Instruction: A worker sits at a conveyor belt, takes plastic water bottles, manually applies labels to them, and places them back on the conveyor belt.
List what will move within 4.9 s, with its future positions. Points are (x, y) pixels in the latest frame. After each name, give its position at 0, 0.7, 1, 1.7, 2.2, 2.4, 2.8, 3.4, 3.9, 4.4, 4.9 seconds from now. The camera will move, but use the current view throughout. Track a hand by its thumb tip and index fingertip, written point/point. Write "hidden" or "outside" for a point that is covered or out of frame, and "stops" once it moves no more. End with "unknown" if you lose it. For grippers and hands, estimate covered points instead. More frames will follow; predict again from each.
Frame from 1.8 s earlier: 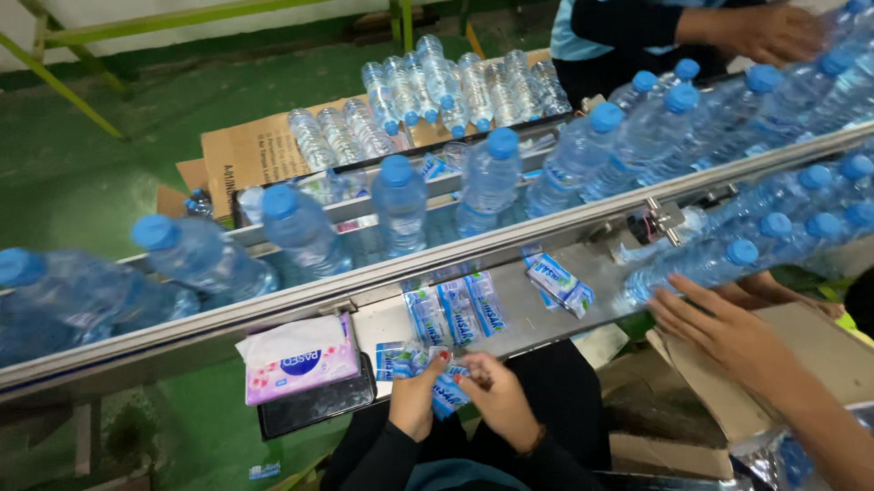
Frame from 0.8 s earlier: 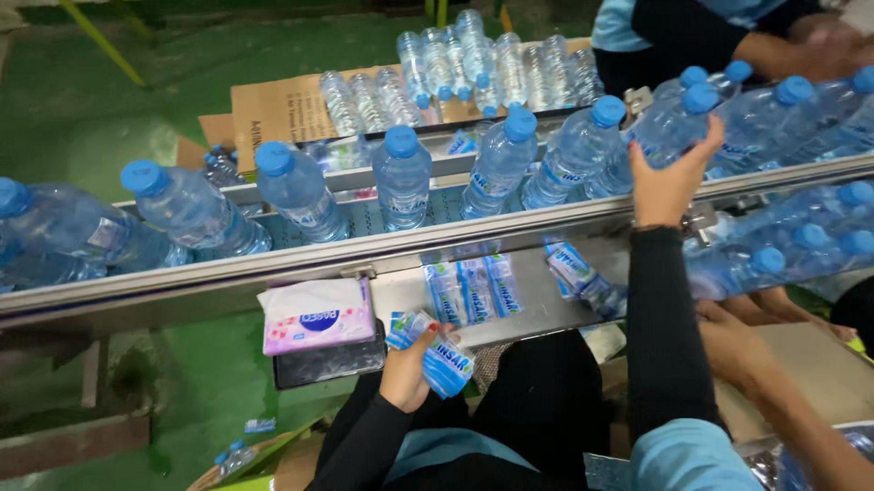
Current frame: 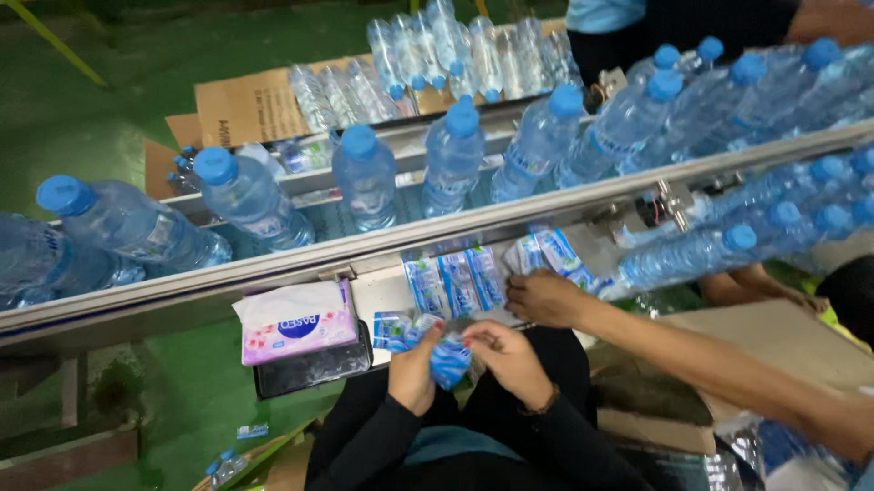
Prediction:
bunch of blue bottle labels: (437, 352) (426, 351) (428, 352) (433, 356) (419, 350) (429, 353) (440, 351) (444, 354) (438, 358) (430, 358) (422, 358)
blue label sleeve: (455, 355) (641, 99) hidden hidden hidden hidden hidden hidden hidden hidden hidden
blue label sleeve: hidden hidden hidden (725, 182) (644, 114) hidden hidden hidden hidden hidden hidden
blue label sleeve: hidden hidden hidden hidden hidden hidden hidden (468, 351) (632, 66) (594, 92) (517, 80)
left hand: (439, 334)/(433, 324) (420, 333)/(422, 318) (429, 329)/(422, 324) (436, 331)/(438, 324) (428, 331)/(429, 323) (439, 332)/(440, 325) (446, 337)/(436, 323) (460, 336)/(453, 333) (433, 333)/(443, 327) (428, 335)/(438, 328) (422, 343)/(430, 330)
right hand: (473, 347)/(470, 341) (652, 103)/(674, 103) (582, 178)/(666, 159) (754, 203)/(759, 208) (618, 125)/(694, 101) (575, 143)/(654, 107) (529, 203)/(603, 170) (482, 348)/(483, 333) (647, 101)/(650, 104) (589, 128)/(593, 119) (536, 126)/(547, 113)

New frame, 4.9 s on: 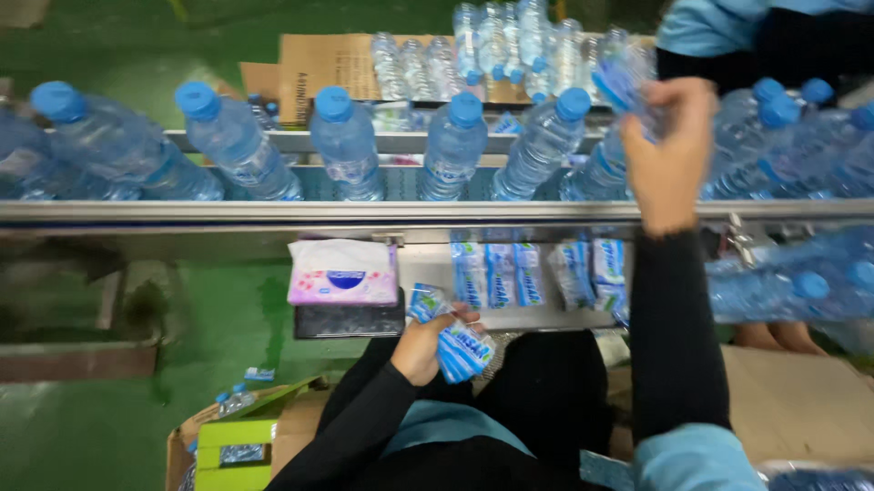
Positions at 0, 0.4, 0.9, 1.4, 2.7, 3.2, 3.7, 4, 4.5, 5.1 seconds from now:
bunch of blue bottle labels: (453, 338) (433, 329) (391, 322) (349, 309) (359, 307) (389, 310) (392, 313) (397, 309) (427, 327) (405, 319)
blue label sleeve: (624, 82) (452, 321) (493, 129) hidden hidden hidden hidden hidden hidden hidden
blue label sleeve: hidden hidden hidden hidden (383, 311) (628, 192) (530, 156) hidden hidden hidden
blue label sleeve: hidden hidden hidden hidden hidden hidden hidden (419, 315) (689, 157) hidden
left hand: (456, 324)/(466, 314) (459, 325)/(453, 303) (394, 308)/(401, 286) (355, 287)/(349, 277) (374, 287)/(362, 274) (385, 298)/(390, 278) (386, 294)/(383, 283) (418, 303)/(406, 286) (427, 314)/(438, 300) (419, 303)/(416, 294)
right hand: (631, 131)/(648, 120) (471, 339)/(471, 321) (510, 137)/(500, 158) (361, 216)/(403, 165) (376, 292)/(388, 277) (654, 215)/(639, 213) (501, 175)/(577, 130) (431, 318)/(435, 298) (684, 186)/(669, 194) (478, 261)/(524, 229)

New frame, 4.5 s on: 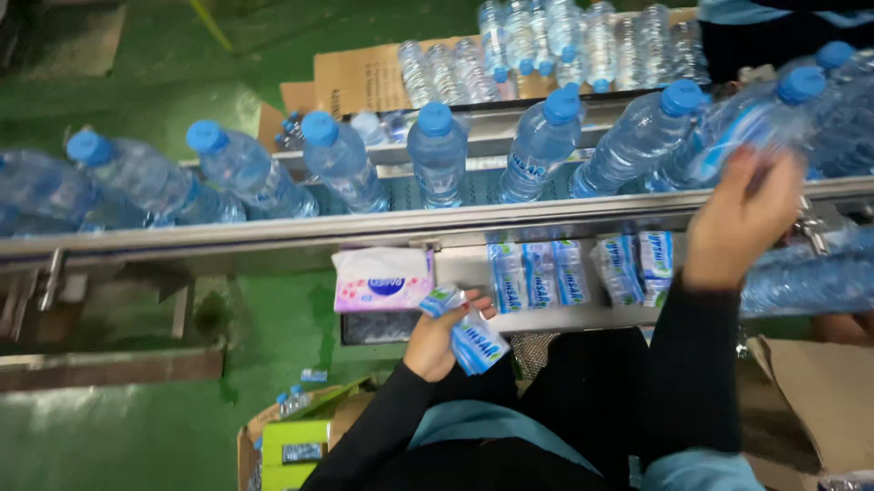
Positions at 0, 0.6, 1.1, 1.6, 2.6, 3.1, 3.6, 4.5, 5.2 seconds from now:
bunch of blue bottle labels: (468, 331) (446, 325) (200, 269) (98, 207) (439, 244) (344, 179) (568, 392) (441, 312) (348, 320)
blue label sleeve: hidden hidden (662, 207) (634, 137) hidden hidden hidden hidden hidden
water bottle with blue cap: hidden hidden hidden (615, 148) (776, 400) hidden hidden hidden hidden
water bottle with blue cap: hidden hidden hidden hidden (387, 159) (375, 175) (666, 444) hidden hidden
blue label sleeve: hidden hidden hidden hidden hidden hidden hidden (465, 311) (261, 76)
left hand: (468, 318)/(478, 303) (459, 308)/(456, 299) (247, 241)/(201, 254) (139, 174)/(56, 172) (507, 253)/(444, 183) (391, 164)/(362, 149) (657, 476)/(675, 395) (456, 292)/(450, 281) (340, 312)/(347, 285)
right hand: (736, 171)/(719, 181) (515, 264)/(561, 229) (685, 216)/(672, 226) (628, 139)/(662, 131) (646, 417)/(696, 369) (789, 445)/(848, 429) outside/(669, 405) (490, 315)/(487, 311) (293, 60)/(292, 60)

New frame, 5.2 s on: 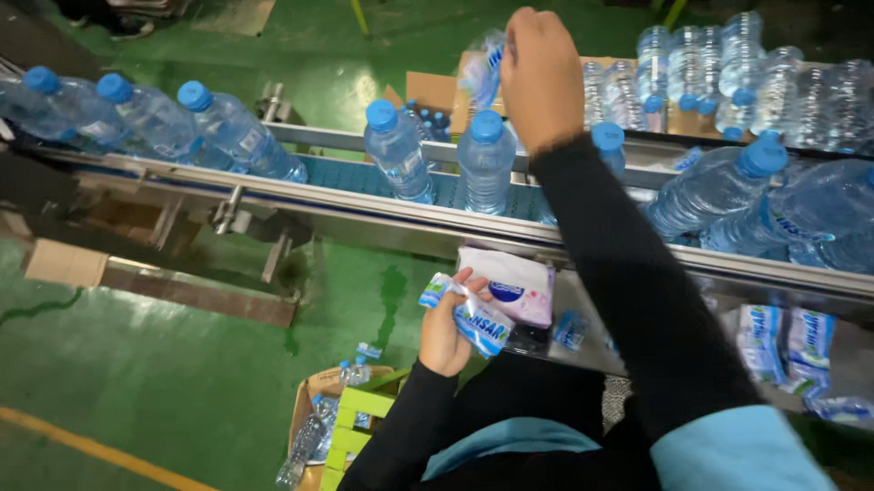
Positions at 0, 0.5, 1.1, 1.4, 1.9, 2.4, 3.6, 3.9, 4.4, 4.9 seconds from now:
bunch of blue bottle labels: (468, 314) (447, 313) (401, 307) (423, 298) (420, 315) (404, 317) (338, 334) (314, 304) (328, 289) (318, 311)
blue label sleeve: (482, 71) (405, 73) hidden hidden hidden hidden hidden hidden hidden hidden
blue label sleeve: hidden hidden hidden (444, 302) (418, 96) (336, 114) (253, 148) hidden hidden hidden
blue label sleeve: hidden hidden hidden hidden hidden hidden hidden hidden (307, 118) (246, 147)
left hand: (465, 305)/(472, 280) (444, 307)/(451, 280) (397, 295)/(395, 285) (427, 286)/(425, 280) (416, 294)/(421, 287) (401, 295)/(404, 289) (335, 327)/(336, 304) (316, 298)/(312, 289) (318, 275)/(326, 274) (311, 300)/(317, 290)
right hand: (516, 61)/(518, 62) (436, 98)/(439, 118) (366, 244)/(394, 183) (457, 281)/(455, 277) (441, 133)/(441, 136) (360, 107)/(361, 107) (247, 169)/(275, 123) (268, 287)/(276, 239) (321, 133)/(334, 156) (243, 171)/(255, 103)

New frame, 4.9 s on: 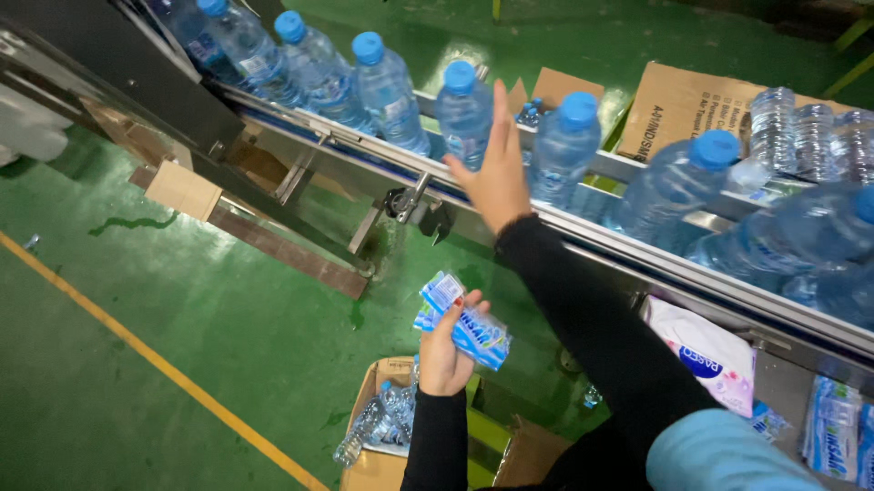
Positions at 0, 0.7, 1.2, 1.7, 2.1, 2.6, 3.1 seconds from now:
bunch of blue bottle labels: (464, 323) (502, 299) (469, 307) (454, 309) (480, 294) (467, 305) (442, 305)
blue label sleeve: hidden (552, 265) (497, 129) hidden hidden hidden hidden
blue label sleeve: hidden hidden hidden hidden (540, 266) (497, 123) hidden
left hand: (462, 311)/(465, 299) (494, 270)/(503, 273) (463, 292)/(467, 279) (451, 295)/(448, 285) (471, 270)/(473, 258) (460, 290)/(461, 272) (455, 289)/(443, 282)
right hand: (450, 163)/(501, 94) (574, 278)/(572, 264) (477, 141)/(525, 100) (416, 200)/(468, 112) (562, 258)/(553, 264) (473, 137)/(525, 84) (458, 281)/(480, 228)

